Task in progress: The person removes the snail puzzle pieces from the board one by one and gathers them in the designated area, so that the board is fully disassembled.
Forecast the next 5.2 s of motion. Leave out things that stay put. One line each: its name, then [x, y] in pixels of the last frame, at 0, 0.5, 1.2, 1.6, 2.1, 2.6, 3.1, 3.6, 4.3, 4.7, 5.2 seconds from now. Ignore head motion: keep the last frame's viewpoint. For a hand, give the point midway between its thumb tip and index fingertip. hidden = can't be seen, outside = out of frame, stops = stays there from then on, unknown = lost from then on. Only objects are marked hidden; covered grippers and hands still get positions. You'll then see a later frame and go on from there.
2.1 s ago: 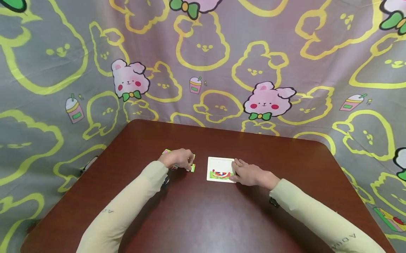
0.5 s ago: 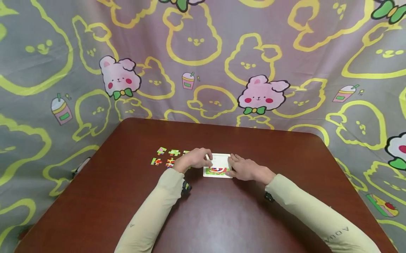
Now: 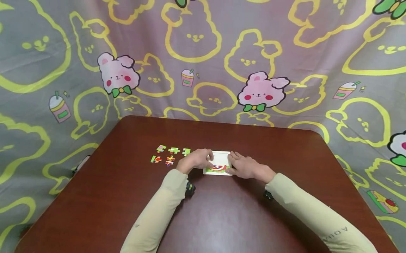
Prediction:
green and red corner puzzle piece: [209, 169] [209, 169] [210, 169] [210, 169] [210, 169] [209, 170] [208, 170] [197, 165] [176, 168] [162, 169] [153, 172]
left hand: [212, 164] [212, 167] [210, 167] [211, 169] [213, 166] [216, 165] [212, 160] [200, 159] [179, 161] [165, 163] [155, 168]

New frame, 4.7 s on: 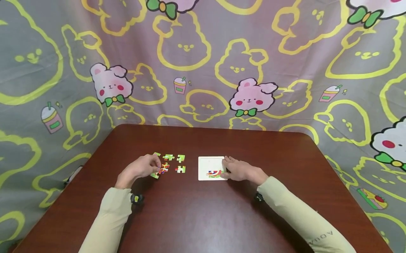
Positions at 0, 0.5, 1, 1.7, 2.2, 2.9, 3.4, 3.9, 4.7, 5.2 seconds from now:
green and red corner puzzle piece: [155, 175] [147, 179] stops
left hand: [158, 170] [149, 175] [153, 172] [190, 165] [203, 163] [213, 167] [215, 172] [216, 173] [212, 173] [213, 173]

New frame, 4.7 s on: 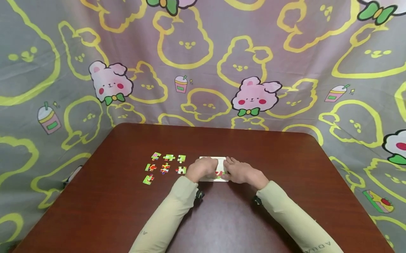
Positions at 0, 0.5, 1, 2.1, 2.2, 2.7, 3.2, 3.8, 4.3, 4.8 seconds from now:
red and blue striped edge puzzle piece: [217, 176] [216, 175] [216, 176] [215, 174] [215, 174] [214, 172] [194, 173] [179, 177] [170, 181] [163, 181]
left hand: [213, 175] [214, 174] [214, 174] [214, 173] [215, 173] [214, 170] [196, 171] [181, 175] [172, 179] [164, 179]

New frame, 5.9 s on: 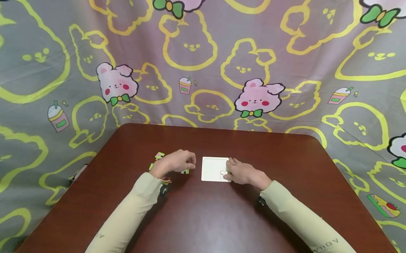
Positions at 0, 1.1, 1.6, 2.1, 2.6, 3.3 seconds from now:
green corner puzzle piece: [224, 174] [224, 174] [223, 174] [223, 173] [219, 167] [189, 178]
left hand: [193, 167] [221, 167] [222, 172] [223, 172] [219, 164] [192, 177]

